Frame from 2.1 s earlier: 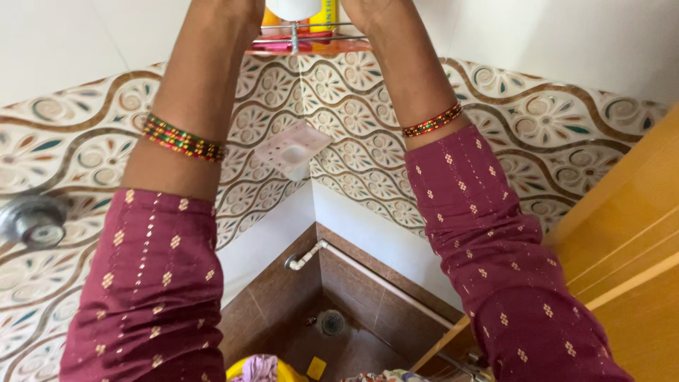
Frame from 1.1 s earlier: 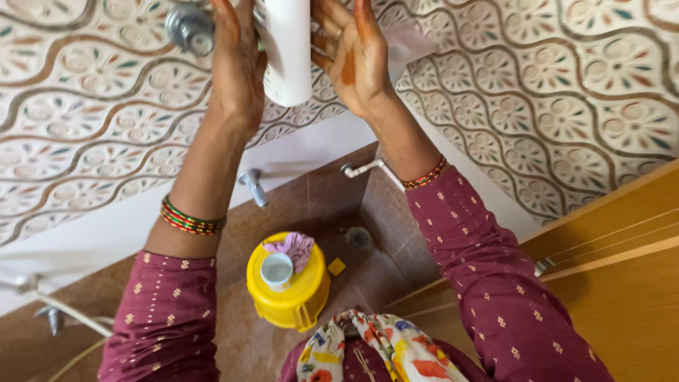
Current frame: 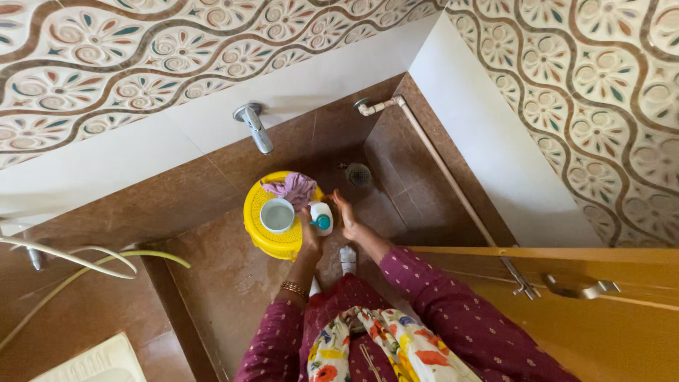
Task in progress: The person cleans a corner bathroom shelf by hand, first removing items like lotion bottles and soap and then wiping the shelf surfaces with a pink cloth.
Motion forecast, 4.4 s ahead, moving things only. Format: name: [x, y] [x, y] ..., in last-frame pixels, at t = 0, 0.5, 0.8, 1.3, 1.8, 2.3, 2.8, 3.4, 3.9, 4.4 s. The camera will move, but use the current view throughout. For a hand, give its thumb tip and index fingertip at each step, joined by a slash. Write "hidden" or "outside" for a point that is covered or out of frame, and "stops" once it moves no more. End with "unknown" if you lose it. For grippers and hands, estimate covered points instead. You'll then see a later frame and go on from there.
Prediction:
white lotion bottle with teal pump: [321, 219] [317, 220] [304, 218] [294, 207] [306, 193] stops
left hand: [301, 204]/[315, 200] [308, 216]/[304, 216] [295, 217]/[297, 217] [281, 211]/[292, 208] [275, 184]/[269, 183] outside outside outside outside outside
right hand: [336, 187]/[320, 197] [324, 202]/[311, 211] [312, 200]/[299, 209] [307, 190]/[294, 198] [345, 160]/[325, 162] outside outside outside outside outside

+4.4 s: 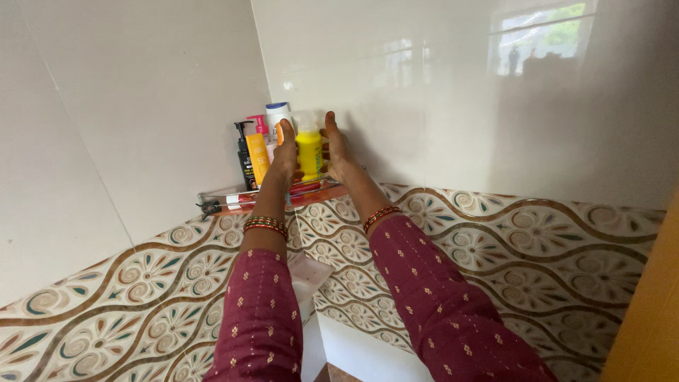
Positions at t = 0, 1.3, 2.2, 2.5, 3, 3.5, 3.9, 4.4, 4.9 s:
yellow pump bottle: [309, 149] [299, 122] [168, 287] outside outside outside outside outside outside
left hand: [282, 121]/[290, 140] [297, 120]/[287, 102] [234, 222]/[213, 198] [198, 339]/[170, 305] outside outside outside outside outside
right hand: [332, 113]/[320, 131] [344, 98]/[309, 93] [300, 201]/[241, 186] [266, 322]/[209, 293] outside outside outside outside outside

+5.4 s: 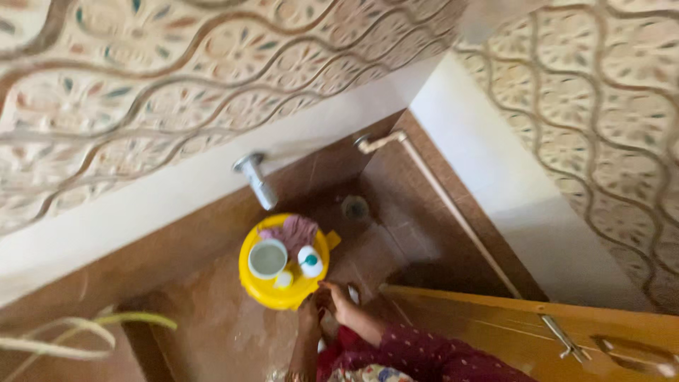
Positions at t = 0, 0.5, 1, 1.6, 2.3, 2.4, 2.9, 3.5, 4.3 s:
orange tube with white cap: hidden outside outside outside outside outside hidden hidden [358, 158]
left hand: [316, 285]/[323, 283] [422, 118]/[426, 100] outside outside outside outside unknown
right hand: [318, 275]/[315, 283] [490, 107]/[466, 93] outside outside outside outside unknown

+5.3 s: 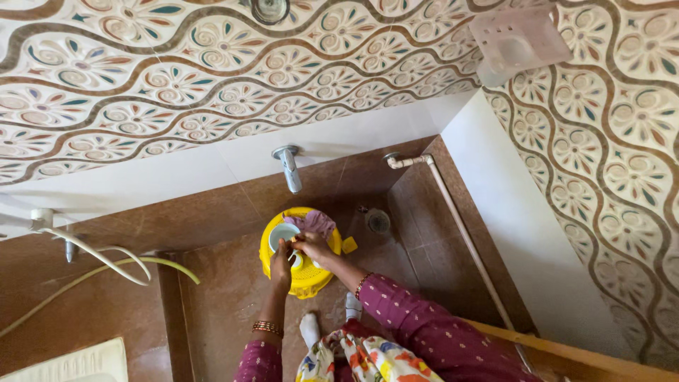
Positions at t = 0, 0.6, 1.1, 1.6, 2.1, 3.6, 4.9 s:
orange tube with white cap: [294, 241] [286, 241] [282, 246] [279, 251] stops
red and white toothpaste tube: outside outside outside outside outside outside [390, 136]
left hand: [278, 234]/[292, 235] [272, 229]/[286, 231] [268, 224]/[288, 228] [326, 202]/[328, 194] [577, 3]/outside outside [349, 134]/[331, 114]
right hand: [288, 241]/[286, 240] [282, 228]/[279, 239] [286, 227]/[281, 238] [346, 191]/[333, 189] [615, 1]/outside outside [418, 137]/[417, 119]

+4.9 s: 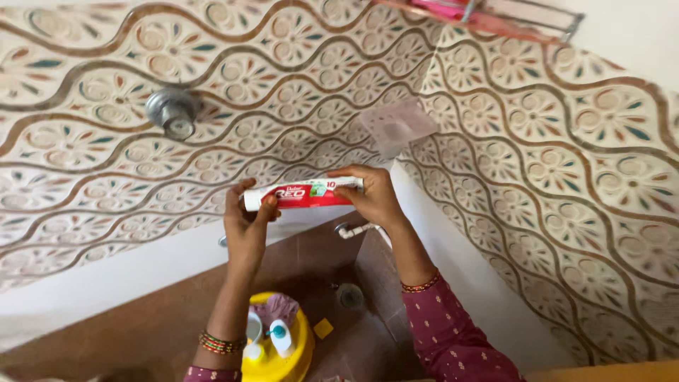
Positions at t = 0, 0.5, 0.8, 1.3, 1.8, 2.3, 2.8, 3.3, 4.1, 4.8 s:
red and white toothpaste tube: [302, 193] [258, 302] [244, 310] [229, 310] [228, 318] [234, 311] [246, 299] stops
round pink silicone scrubber: [440, 7] [440, 7] [440, 7] [440, 7] [440, 7] [440, 7] [440, 7] [440, 7] outside outside
left hand: [271, 198]/[254, 183] [264, 309]/[262, 304] [261, 314]/[262, 304] [230, 312]/[247, 296] [213, 325]/[240, 309] [222, 316]/[240, 302] [292, 236]/[291, 214] [436, 7]/outside outside outside
right hand: [335, 190]/[330, 175] [271, 296]/[265, 288] [261, 304]/[255, 297] [244, 310]/[238, 299] [239, 327]/[230, 308] [247, 319]/[236, 308] [290, 231]/[289, 210] outside outside outside

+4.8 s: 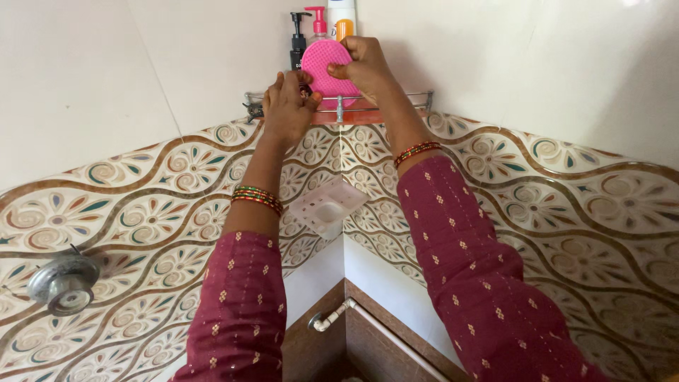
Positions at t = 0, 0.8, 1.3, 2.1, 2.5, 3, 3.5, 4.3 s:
round pink silicone scrubber: [329, 72] [314, 108] outside outside outside outside outside hidden
left hand: [319, 96]/[309, 79] [299, 130]/[283, 113] outside outside outside outside outside [262, 333]/[262, 322]
right hand: [328, 70]/[329, 61] [316, 111]/[328, 97] outside/[215, 370] outside outside outside outside [274, 323]/[270, 315]

